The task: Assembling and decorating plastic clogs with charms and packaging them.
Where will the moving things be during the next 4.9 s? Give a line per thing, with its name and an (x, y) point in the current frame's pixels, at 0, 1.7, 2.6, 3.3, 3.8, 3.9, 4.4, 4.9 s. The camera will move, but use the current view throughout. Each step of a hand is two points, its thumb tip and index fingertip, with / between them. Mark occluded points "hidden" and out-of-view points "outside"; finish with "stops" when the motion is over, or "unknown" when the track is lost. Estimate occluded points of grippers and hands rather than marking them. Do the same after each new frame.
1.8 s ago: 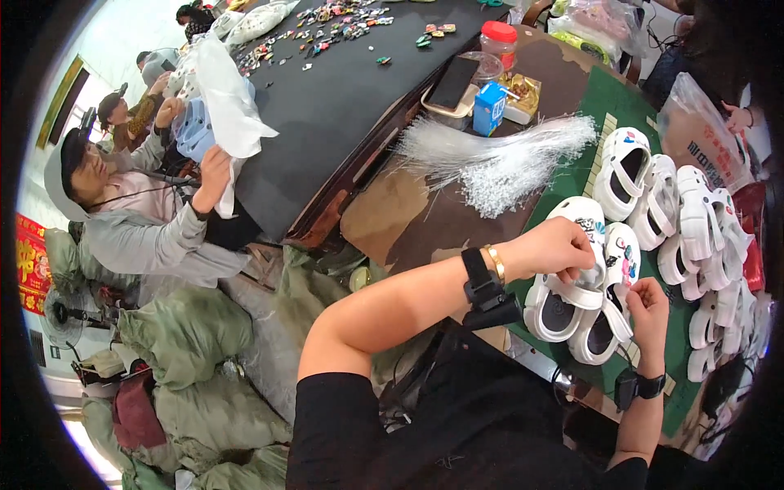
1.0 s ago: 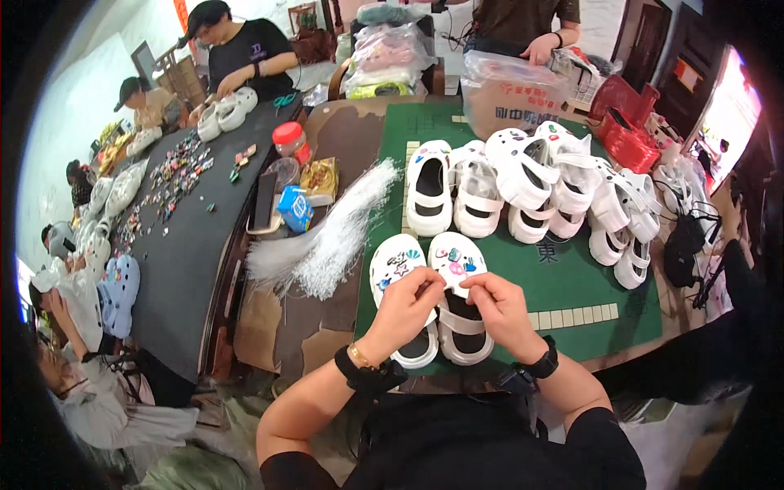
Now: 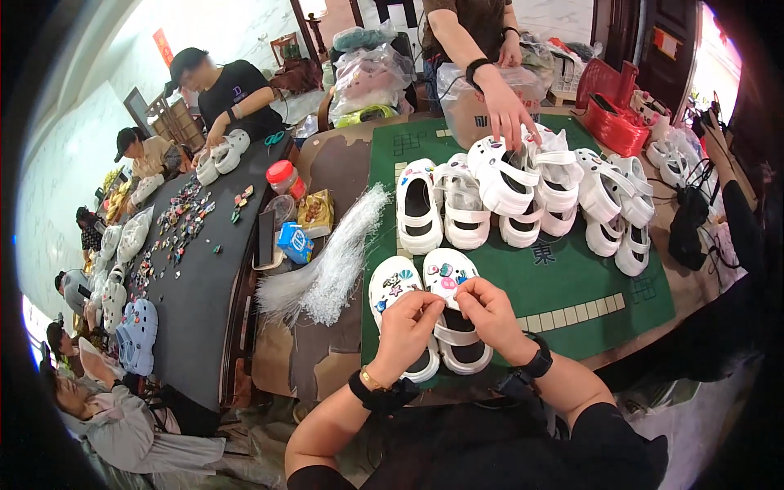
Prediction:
thin plastic loop tie: (450, 298) (449, 298) (448, 299) (439, 307) (437, 307) (440, 306) (440, 308) (451, 308)
left hand: (439, 304)/(437, 302) (439, 305)/(437, 303) (439, 306)/(438, 303) (435, 310)/(431, 308) (431, 311)/(428, 308) (433, 312)/(430, 309) (441, 317)/(434, 312) (448, 318)/(441, 314)

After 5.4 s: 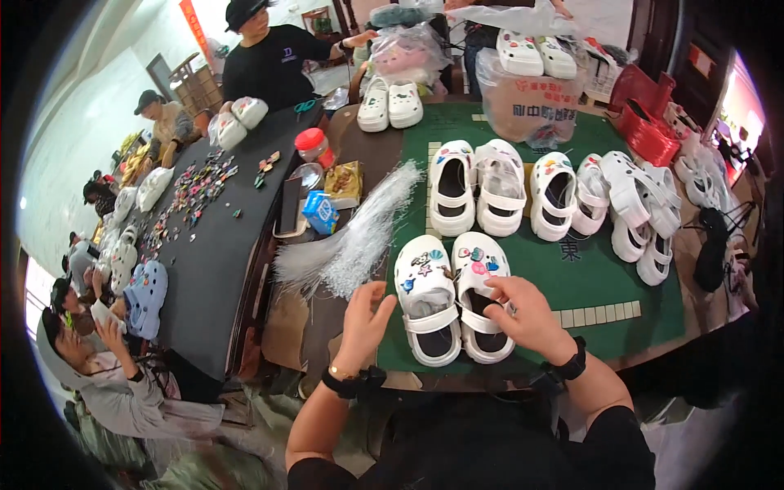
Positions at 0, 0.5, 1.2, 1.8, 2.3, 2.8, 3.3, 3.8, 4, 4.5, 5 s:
pair of white clogs with charms: (456, 298) (453, 298) (570, 131) (544, 154) stops
left hand: (393, 301)/(384, 288) (395, 328)/(388, 318) (411, 326)/(404, 315) (408, 326)/(402, 317) (407, 329)/(402, 319) (406, 329)/(401, 319) (406, 326)/(402, 319) (407, 319)/(405, 313) (407, 316)/(405, 310) (406, 317)/(406, 314) (407, 326)/(406, 322)
right hand: (490, 309)/(492, 284) (450, 336)/(449, 317) (630, 136)/(627, 112) (585, 177)/(581, 154) (580, 203)/(575, 179) (559, 267)/(557, 261) (551, 273)/(553, 272) (551, 262)/(553, 262) (551, 258)/(552, 258) (543, 268)/(544, 260) (545, 277)/(544, 269)

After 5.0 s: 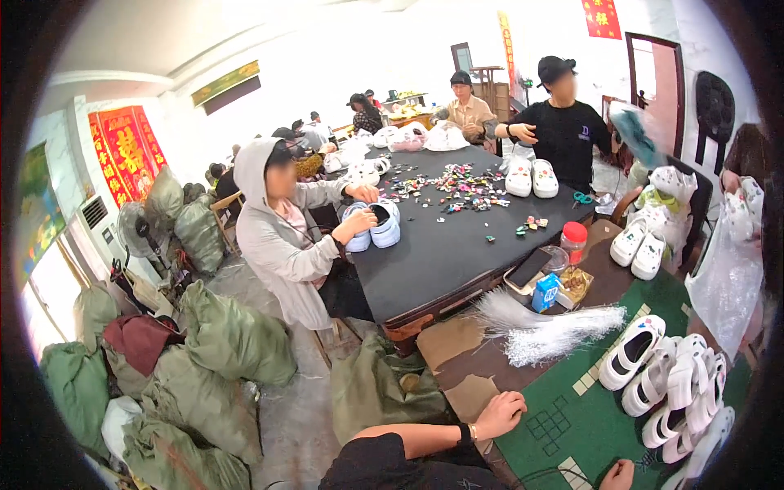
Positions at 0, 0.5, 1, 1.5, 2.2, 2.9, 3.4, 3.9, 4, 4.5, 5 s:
left hand: (519, 412)/(522, 410) (514, 420)/(519, 416) (512, 425)/(517, 420) (514, 423)/(519, 418) (525, 412)/(529, 409) (536, 409)/(544, 401) (530, 413)/(538, 405) (522, 421)/(530, 410) (522, 423)/(530, 413) (515, 424)/(523, 413) (556, 440)/(583, 423)
right hand: (615, 465)/(621, 461) (613, 472)/(617, 468) (611, 478)/(614, 475) (613, 477)/(618, 473) (623, 461)/(629, 454) (634, 450)/(638, 447) (631, 453)/(636, 448) (623, 462)/(628, 457) (619, 469)/(626, 461) (613, 471)/(619, 464) (614, 472)/(618, 465)

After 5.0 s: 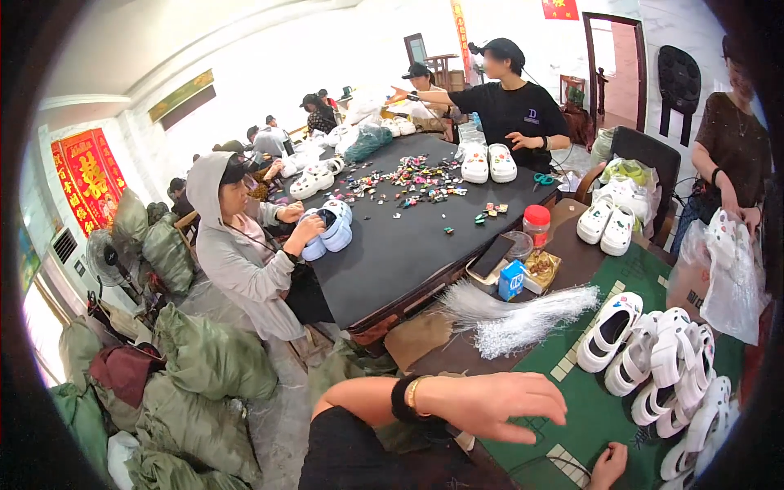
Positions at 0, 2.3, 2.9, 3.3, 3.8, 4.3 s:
left hand: (531, 439)/(558, 420) (520, 300)/(520, 293) (543, 267)/(538, 268) (542, 269)/(539, 273) (590, 294)/(588, 290) outside

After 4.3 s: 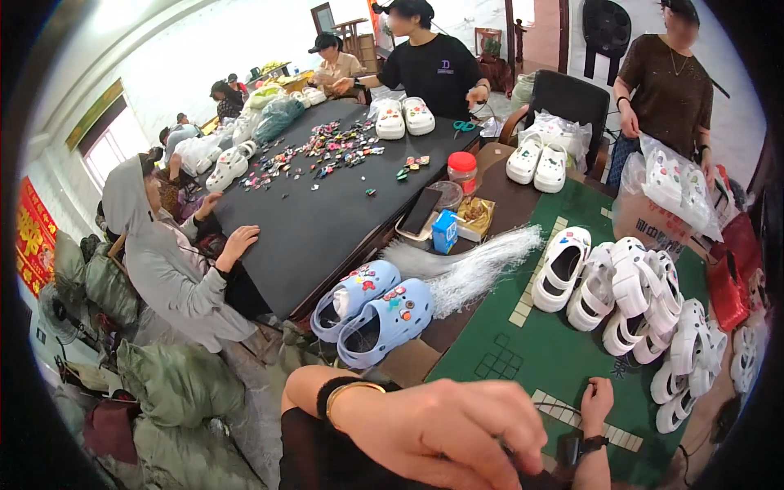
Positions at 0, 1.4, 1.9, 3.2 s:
blue clog with stuffing: (355, 298) (412, 298) (503, 343) (505, 352)
blue clog with charms: (387, 322) (441, 344) (546, 381) (551, 368)
left hand: outside/(505, 488) (402, 331)/(390, 331) (484, 341)/(478, 336) (468, 321)/(468, 313)
right hand: (592, 386)/(593, 383) (577, 388)/(581, 380) (561, 405)/(579, 381) (580, 394)/(589, 380)

